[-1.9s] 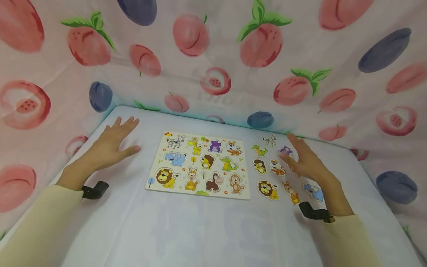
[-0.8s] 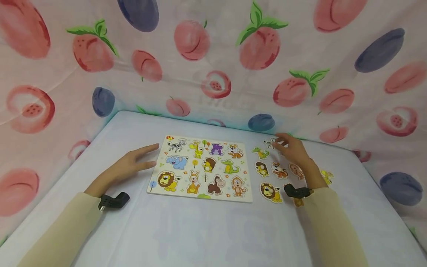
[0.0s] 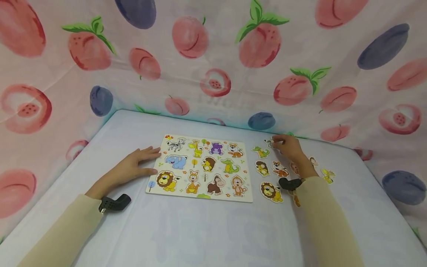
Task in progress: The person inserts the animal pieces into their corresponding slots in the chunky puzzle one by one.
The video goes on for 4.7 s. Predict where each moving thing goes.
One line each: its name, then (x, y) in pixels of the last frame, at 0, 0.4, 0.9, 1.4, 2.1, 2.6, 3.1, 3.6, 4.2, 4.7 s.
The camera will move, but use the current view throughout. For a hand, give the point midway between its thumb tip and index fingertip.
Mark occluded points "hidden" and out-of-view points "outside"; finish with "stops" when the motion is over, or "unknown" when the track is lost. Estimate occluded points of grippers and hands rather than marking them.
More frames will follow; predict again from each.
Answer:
zebra puzzle piece: (270, 143) (270, 143) (270, 143) (271, 141) (249, 138) (229, 136) (207, 137) (186, 142) (176, 143) (173, 144)
right hand: (274, 141) (272, 141) (272, 141) (274, 139) (251, 136) (230, 135) (209, 136) (190, 139) (180, 140) (176, 141)

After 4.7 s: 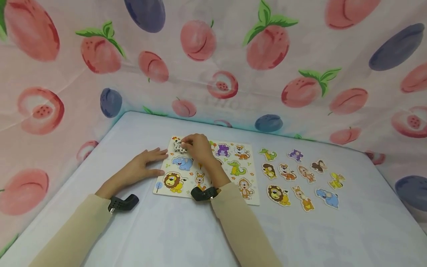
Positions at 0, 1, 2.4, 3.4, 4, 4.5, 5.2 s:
right hand: (183, 143) (182, 144) (182, 144) (186, 140) (202, 131) (225, 132) (271, 137)

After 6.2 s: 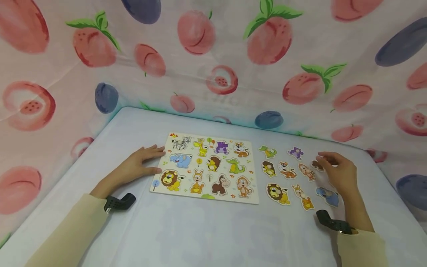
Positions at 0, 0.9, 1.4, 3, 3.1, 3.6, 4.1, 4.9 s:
yellow giraffe puzzle piece: (337, 179) (337, 179) (335, 178) (336, 177) (336, 176) (331, 171) (320, 165) (300, 149)
right hand: (320, 155) (344, 175) (342, 178) (344, 175) (343, 173) (338, 168) (327, 162) (305, 146)

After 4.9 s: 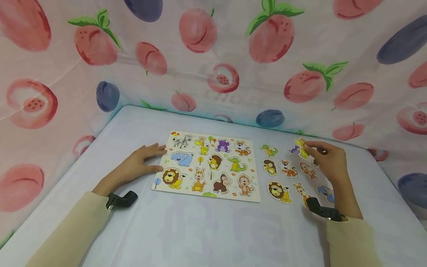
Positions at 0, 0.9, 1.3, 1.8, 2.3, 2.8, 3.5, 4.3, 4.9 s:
yellow giraffe puzzle piece: (302, 148) (270, 135) (259, 134) (243, 135) (229, 136) (219, 136) (207, 139) (201, 144) (201, 145)
right hand: (307, 145) (274, 133) (262, 133) (247, 133) (233, 133) (223, 133) (211, 136) (205, 143) (205, 143)

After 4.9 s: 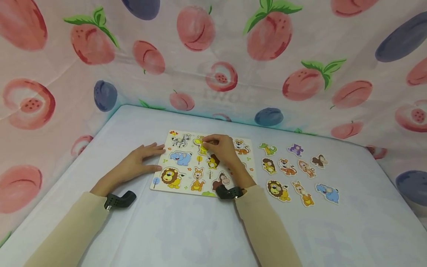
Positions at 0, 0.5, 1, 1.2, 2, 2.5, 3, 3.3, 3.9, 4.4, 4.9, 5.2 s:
right hand: (204, 142) (203, 142) (202, 142) (202, 142) (203, 143) (203, 142) (214, 133) (224, 132) (250, 132) (269, 131) (283, 133) (287, 135)

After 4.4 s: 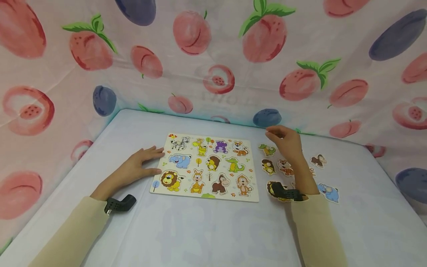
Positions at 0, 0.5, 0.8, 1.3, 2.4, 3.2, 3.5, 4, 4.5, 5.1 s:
purple hippo puzzle piece: (294, 149) (294, 149) (294, 149) (294, 149) (291, 149) (290, 146) (289, 143) (282, 136) (274, 131) (253, 128)
right hand: (268, 131) (281, 133) (286, 135) (293, 141) (295, 146) (295, 143) (293, 140) (286, 133) (278, 129) (257, 126)

